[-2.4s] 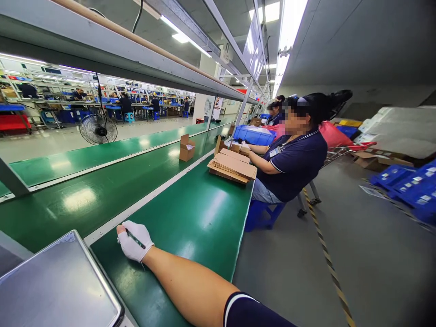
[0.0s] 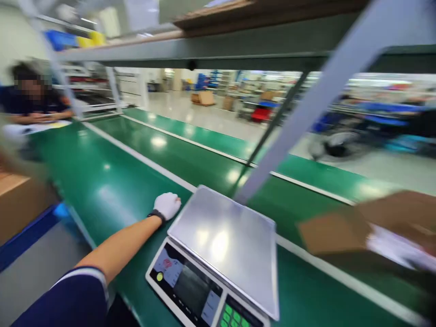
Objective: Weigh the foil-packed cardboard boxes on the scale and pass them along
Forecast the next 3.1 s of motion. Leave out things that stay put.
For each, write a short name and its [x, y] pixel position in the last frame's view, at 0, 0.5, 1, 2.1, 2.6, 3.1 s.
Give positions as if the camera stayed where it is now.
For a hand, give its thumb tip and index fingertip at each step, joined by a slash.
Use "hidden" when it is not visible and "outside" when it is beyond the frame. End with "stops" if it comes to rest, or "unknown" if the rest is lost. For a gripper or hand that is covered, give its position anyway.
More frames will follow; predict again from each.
green pencil: hidden outside outside [228, 276] [280, 204] [280, 203]

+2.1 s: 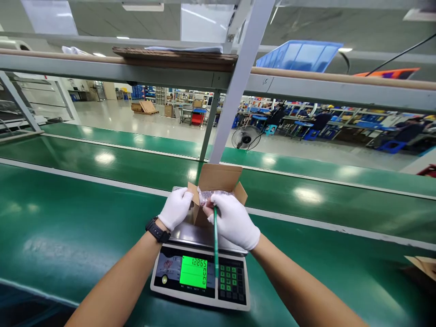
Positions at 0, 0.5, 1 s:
green pencil: [216, 239] [230, 179] [230, 179]
right hand: [208, 205]/[208, 206] [201, 188]/[203, 200] [202, 188]/[204, 200]

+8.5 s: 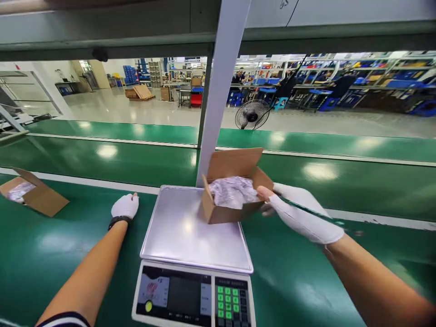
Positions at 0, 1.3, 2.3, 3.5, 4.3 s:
small cardboard box with foil pack: [234, 192] [204, 201] [199, 205] [195, 205] [211, 217]
green pencil: [315, 214] [200, 252] [221, 184] [242, 195] [274, 223]
left hand: [136, 193]/[134, 203] [176, 194]/[173, 207] [166, 198]/[178, 202] [161, 194]/[176, 203] [181, 196]/[192, 191]
right hand: [266, 188]/[265, 195] [189, 216]/[184, 219] [177, 198]/[184, 209] [201, 190]/[201, 198] [238, 202]/[231, 199]

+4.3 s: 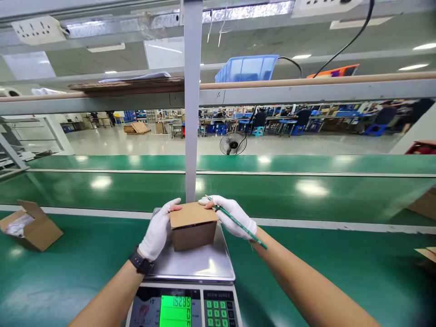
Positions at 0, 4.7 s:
green pencil: [237, 223] [253, 245]
right hand: [212, 210]/[208, 209] [240, 230]/[238, 229]

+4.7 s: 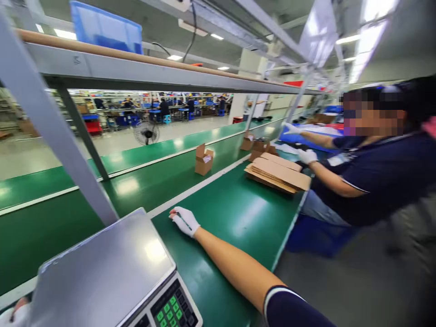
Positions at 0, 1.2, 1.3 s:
small cardboard box with foil pack: [204, 162] [149, 206] [141, 213]
green pencil: [183, 221] [179, 204] [178, 201]

